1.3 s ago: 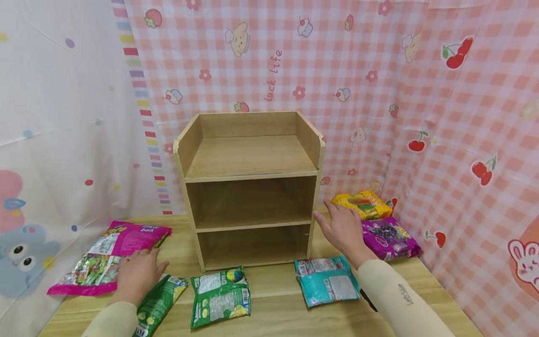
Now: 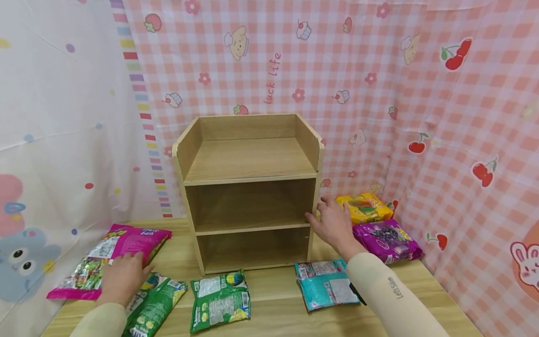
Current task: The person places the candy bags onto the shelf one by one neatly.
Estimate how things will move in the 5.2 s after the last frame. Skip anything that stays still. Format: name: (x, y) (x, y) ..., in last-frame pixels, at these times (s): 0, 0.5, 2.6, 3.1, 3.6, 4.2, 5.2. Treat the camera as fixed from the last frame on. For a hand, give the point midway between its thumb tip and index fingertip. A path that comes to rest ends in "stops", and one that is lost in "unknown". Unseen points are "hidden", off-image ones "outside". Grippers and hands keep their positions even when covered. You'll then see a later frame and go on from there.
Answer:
large pink fruit candy bag: (109, 259) (112, 260) (136, 259) (136, 259) (137, 257) (133, 248) (169, 243)
left hand: (152, 259) (141, 270) (103, 287) (108, 286) (110, 275) (102, 245) (175, 255)

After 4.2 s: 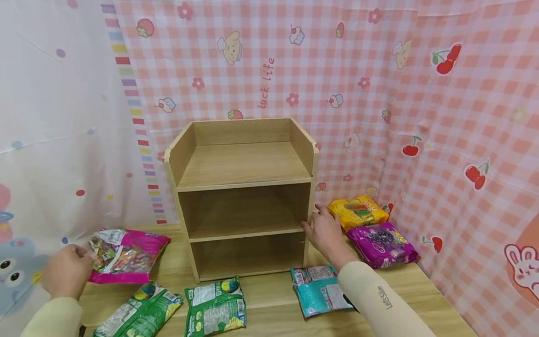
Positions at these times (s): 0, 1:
large pink fruit candy bag: (125, 256) (162, 250)
left hand: (92, 253) (168, 262)

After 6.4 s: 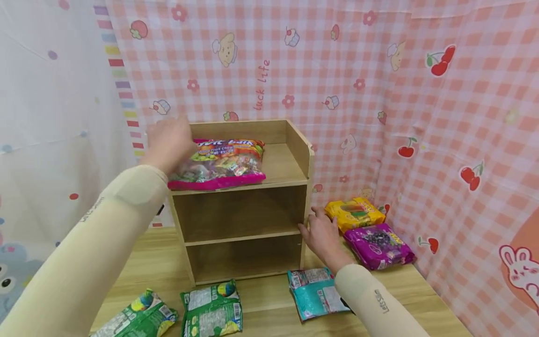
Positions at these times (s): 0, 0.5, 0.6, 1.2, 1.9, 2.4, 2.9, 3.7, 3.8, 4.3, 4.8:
left hand: (201, 133) (239, 166) (239, 165) (240, 157) (227, 163) (226, 165) (220, 171) (221, 171) (221, 171) (216, 166) (198, 153)

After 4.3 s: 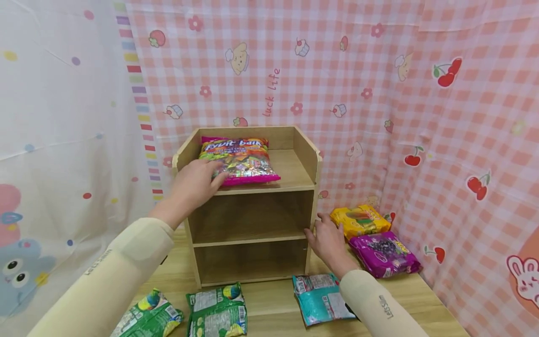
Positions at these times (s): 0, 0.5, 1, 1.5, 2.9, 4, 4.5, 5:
left hand: (227, 169) (211, 156) (189, 161) (185, 189) (194, 231) stops
right hand: (306, 227) (306, 227) (306, 226) (306, 226) (306, 225) (309, 229) (316, 260) (313, 274)

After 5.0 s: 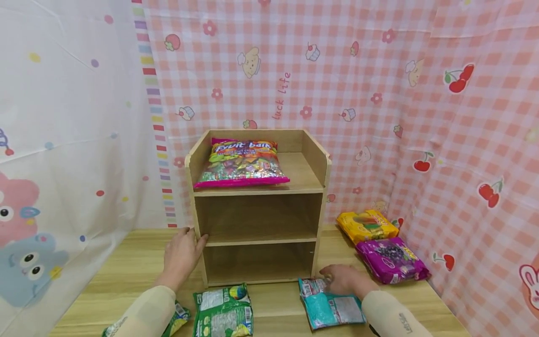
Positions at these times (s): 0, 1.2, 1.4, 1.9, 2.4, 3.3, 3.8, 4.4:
teal mint candy bag: (332, 303) (335, 297) (334, 288) (326, 266) (336, 279) (342, 283) stops
right hand: (319, 277) (322, 274) (322, 265) (328, 253) (342, 253) (343, 267) unknown

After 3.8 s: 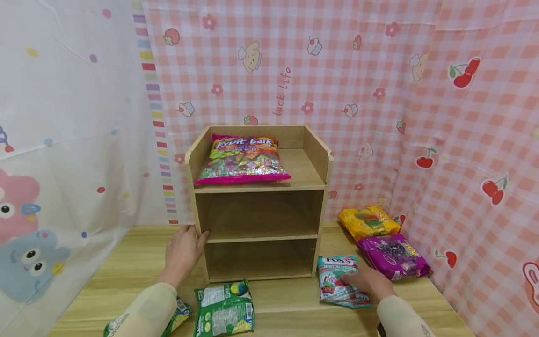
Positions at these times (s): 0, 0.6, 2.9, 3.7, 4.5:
teal mint candy bag: (343, 281) (343, 280) (351, 225) (363, 183) (357, 142)

